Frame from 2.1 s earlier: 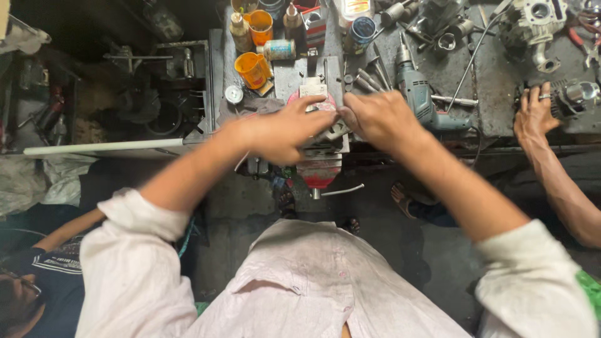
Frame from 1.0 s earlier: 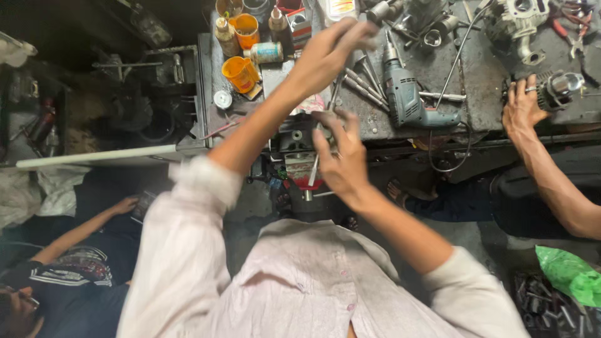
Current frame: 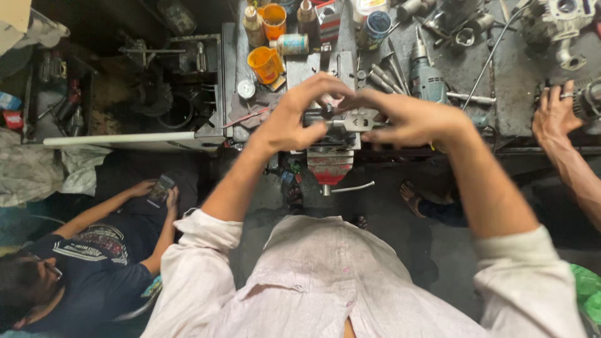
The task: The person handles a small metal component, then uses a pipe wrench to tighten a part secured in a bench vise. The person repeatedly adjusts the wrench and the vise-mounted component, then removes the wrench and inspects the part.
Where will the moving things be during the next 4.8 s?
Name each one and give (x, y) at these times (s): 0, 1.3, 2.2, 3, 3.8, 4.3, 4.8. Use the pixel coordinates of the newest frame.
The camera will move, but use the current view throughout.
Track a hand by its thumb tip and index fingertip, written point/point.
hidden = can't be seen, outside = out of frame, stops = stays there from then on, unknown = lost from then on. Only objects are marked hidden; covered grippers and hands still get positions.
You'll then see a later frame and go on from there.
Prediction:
steel tap wrench: (358, 122) (349, 123) (354, 118) (352, 122) (346, 131) (353, 124) (347, 118)
left hand: (322, 125)/(346, 96) (303, 132)/(359, 114) (446, 85)/(439, 90) (312, 135)/(358, 110) (451, 70)/(448, 84) (360, 143)/(343, 110) (360, 48)/(373, 38)
right hand: (359, 134)/(339, 95) (347, 137)/(373, 120) (330, 118)/(351, 97) (343, 135)/(363, 110) (326, 122)/(341, 120) (353, 131)/(352, 100) (341, 136)/(367, 112)

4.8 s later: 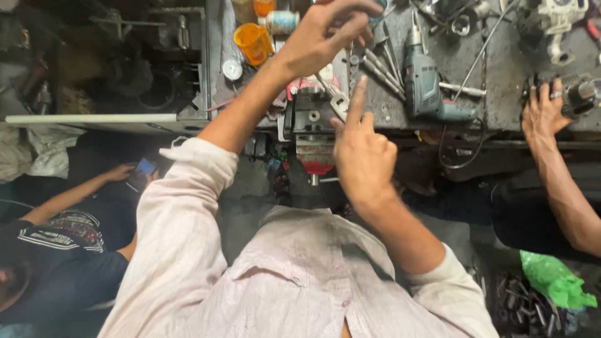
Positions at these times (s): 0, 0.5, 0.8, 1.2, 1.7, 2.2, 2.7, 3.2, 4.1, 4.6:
steel tap wrench: (341, 104) (345, 108) (345, 114) (348, 111) (349, 111) (346, 118) (348, 112) stops
left hand: (360, 26)/(373, 16) (418, 18)/(423, 30) (390, 27)/(387, 22) (327, 150)/(336, 99) (312, 117)/(360, 88) (413, 18)/(424, 26) (348, 119)/(343, 90) (325, 75)/(360, 55) (433, 38)/(430, 39) (328, 154)/(335, 100)
right hand: (333, 124)/(363, 98) (324, 118)/(343, 104) (337, 118)/(345, 92) (353, 125)/(354, 88) (343, 122)/(368, 104) (328, 122)/(344, 116) (352, 130)/(357, 99) (364, 118)/(363, 103) (326, 119)/(337, 110) (350, 122)/(352, 84)

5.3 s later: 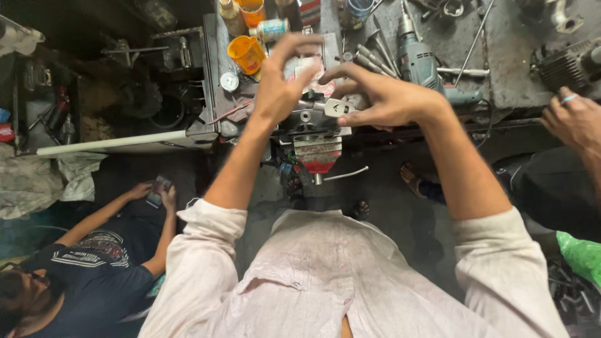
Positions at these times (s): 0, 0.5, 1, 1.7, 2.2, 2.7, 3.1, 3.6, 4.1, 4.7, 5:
steel tap wrench: (339, 109) (329, 116) (339, 107) (319, 108) (345, 102) (347, 99) (334, 108) (340, 102) (339, 110) (335, 109) (344, 108)
left hand: (314, 67)/(317, 41) (430, 55)/(427, 65) (307, 92)/(292, 97) (412, 218)/(419, 203) (326, 218)/(327, 197) (333, 208)/(334, 193) (323, 212)/(326, 201) (273, 219)/(276, 208) (274, 217)/(276, 205) (275, 216)/(277, 205) (277, 211)/(284, 201)
right hand: (343, 125)/(327, 85) (308, 108)/(327, 102) (381, 129)/(366, 100) (268, 84)/(290, 77) (398, 89)/(396, 77) (360, 41)/(382, 47) (301, 180)/(321, 160) (340, 171)/(362, 157) (329, 170)/(344, 157) (328, 149)/(338, 123) (350, 131)/(352, 108)

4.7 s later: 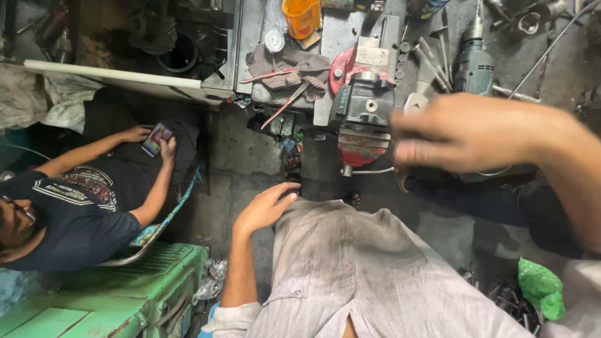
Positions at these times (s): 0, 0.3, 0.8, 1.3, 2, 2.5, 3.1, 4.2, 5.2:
steel tap wrench: (415, 105) (417, 106) (426, 117) (421, 106) (419, 100) (416, 108) (417, 95) (401, 98) (403, 186)
left hand: (294, 196)/(297, 185) (299, 192)/(306, 182) (304, 188)/(308, 179) (320, 190)/(323, 179) (349, 190)/(355, 173) (390, 130)/(383, 104) (402, 115)/(400, 99) (396, 115)/(393, 101) (403, 200)/(404, 205)
right hand: (397, 148)/(408, 120) (419, 132)/(421, 107) (420, 141)/(426, 123) (427, 125)/(448, 108) (404, 186)/(392, 170) (495, 194)/(476, 175) (410, 103)/(450, 82) (405, 119)/(400, 82) (415, 195)/(404, 195)

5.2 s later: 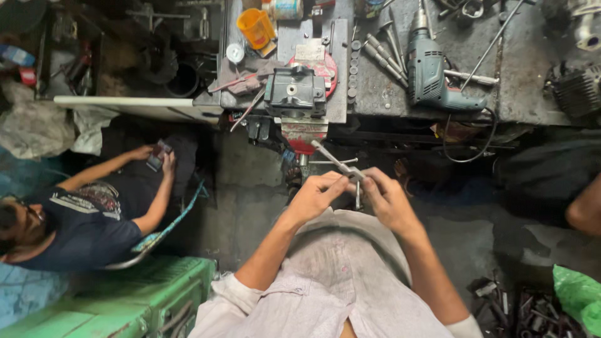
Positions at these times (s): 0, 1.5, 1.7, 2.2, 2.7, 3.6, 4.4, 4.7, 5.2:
steel tap wrench: (349, 171) (213, 100) (222, 95) (264, 159) (345, 267) (353, 282) (285, 215) (273, 193) (237, 150)
small steel threading tap: (358, 196) hidden hidden hidden (336, 286) (419, 325) (371, 220) (371, 190) (370, 136)
left hand: (347, 183)/(353, 190) (207, 93)/(221, 95) (224, 93)/(232, 94) (283, 163)/(273, 149) (355, 273)/(354, 256) (369, 286)/(358, 267) (302, 216)/(298, 212) (291, 192)/(284, 193) (246, 149)/(250, 159)
right hand: (362, 178)/(355, 181) (369, 105)/(363, 120) (384, 132)/(388, 133) (337, 190)/(339, 182) (346, 275)/(352, 270) (417, 324)/(423, 315) (374, 223)/(371, 222) (391, 122)/(384, 126) (373, 144)/(364, 150)

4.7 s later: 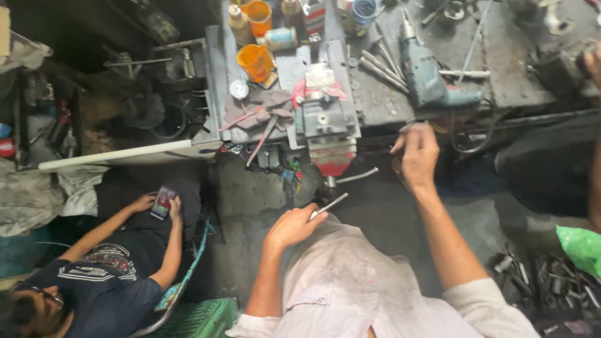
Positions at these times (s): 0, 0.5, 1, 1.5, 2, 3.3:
steel tap wrench: (308, 219) (265, 183) (283, 86) (302, 91) (341, 101) hidden
small steel threading tap: (394, 195) (384, 144) (428, 169) (471, 219) hidden hidden
small grey metal block: (315, 48) (315, 48) (315, 48) (315, 28) (429, 172) (339, 275)
left hand: (325, 214)/(316, 216) (273, 180)/(277, 189) (287, 86)/(287, 70) (328, 31)/(318, 20) (436, 186)/(423, 171) (343, 313)/(356, 289)
right hand: (412, 129)/(405, 133) (388, 151)/(380, 158) (431, 177)/(420, 180) (489, 226)/(487, 224) (413, 207)/(443, 186) (341, 299)/(344, 277)

